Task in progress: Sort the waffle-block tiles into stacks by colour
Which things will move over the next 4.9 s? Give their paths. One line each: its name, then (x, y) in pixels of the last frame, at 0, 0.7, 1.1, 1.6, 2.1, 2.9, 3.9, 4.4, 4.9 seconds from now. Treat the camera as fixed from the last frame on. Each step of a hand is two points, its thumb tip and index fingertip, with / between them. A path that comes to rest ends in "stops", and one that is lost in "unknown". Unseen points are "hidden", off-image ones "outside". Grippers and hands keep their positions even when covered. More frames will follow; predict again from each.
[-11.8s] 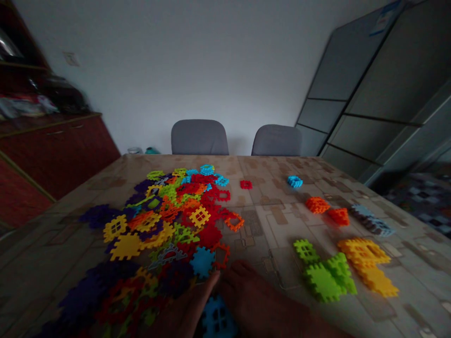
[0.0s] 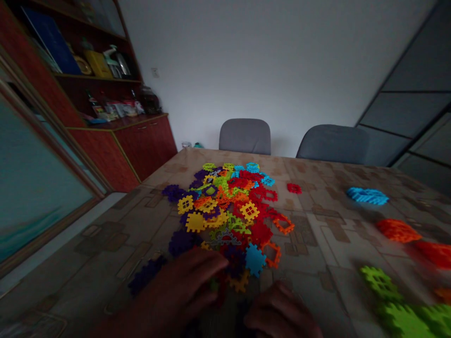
stack of purple tiles: hidden (253, 321) (254, 317) (252, 317) (250, 317) (255, 320) (252, 314) (254, 313) (254, 307)
solid purple tile: (146, 276) (150, 277) (173, 272) hidden hidden hidden hidden hidden hidden
solid purple tile: (182, 243) (182, 243) (182, 243) (182, 243) (182, 244) (243, 307) hidden hidden hidden
solid purple tile: hidden hidden hidden hidden hidden (186, 248) (180, 253) (196, 263) hidden
left hand: (213, 289)/(226, 264) (152, 282)/(161, 246) (180, 288)/(184, 246) outside/(281, 291) (180, 252)/(190, 223) (237, 337)/(251, 269) (178, 262)/(196, 240) (196, 276)/(206, 245) (235, 325)/(240, 276)

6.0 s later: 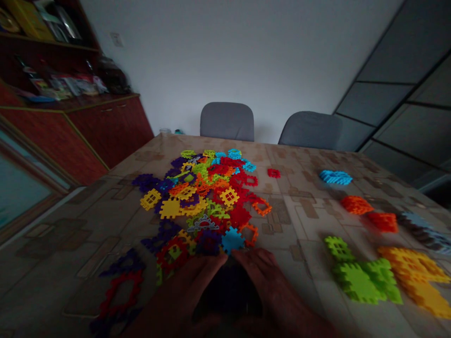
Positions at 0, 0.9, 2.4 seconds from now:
stack of purple tiles: (229, 286) (233, 286) (236, 298)
left hand: (205, 307)/(226, 259) (212, 303)/(225, 263) (237, 316)/(240, 264)
right hand: (239, 328)/(227, 252) (239, 334)/(228, 255) (239, 291)/(233, 282)

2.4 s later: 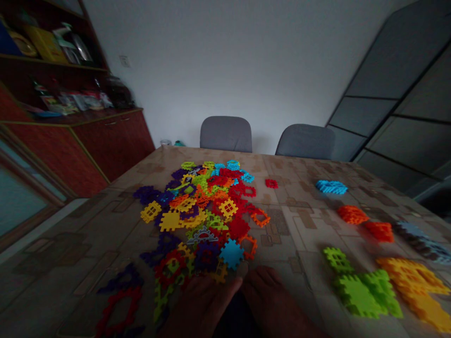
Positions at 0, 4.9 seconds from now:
stack of purple tiles: (236, 315) (319, 226)
right hand: (238, 308)/(233, 298) (311, 222)/(315, 217)

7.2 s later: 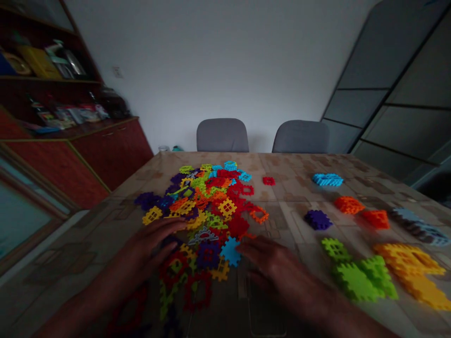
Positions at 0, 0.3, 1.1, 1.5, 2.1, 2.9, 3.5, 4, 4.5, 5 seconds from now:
purple window tile: (208, 254) (205, 257) (207, 256) (222, 272) (223, 294) (233, 312) (230, 304) hidden hidden hidden
purple tile: hidden hidden hidden hidden (186, 226) (227, 303) hidden hidden hidden hidden
purple tile: hidden hidden hidden hidden hidden (163, 202) (163, 202) (167, 204) (219, 288) (226, 304)
left hand: (177, 244)/(186, 227) (151, 243)/(163, 229) (161, 257)/(159, 258) (185, 225)/(189, 221) (188, 231)/(186, 233) (234, 325)/(233, 298) (191, 234)/(194, 225) (173, 209)/(169, 192) (209, 302)/(228, 256) (184, 221)/(185, 208)
right hand: (253, 269)/(235, 252) (207, 274)/(205, 244) (211, 269)/(204, 244) (226, 287)/(212, 264) (229, 304)/(218, 282) (253, 306)/(234, 276) (235, 294)/(233, 285) (236, 292)/(230, 282) (252, 269)/(242, 272) (226, 333)/(224, 270)

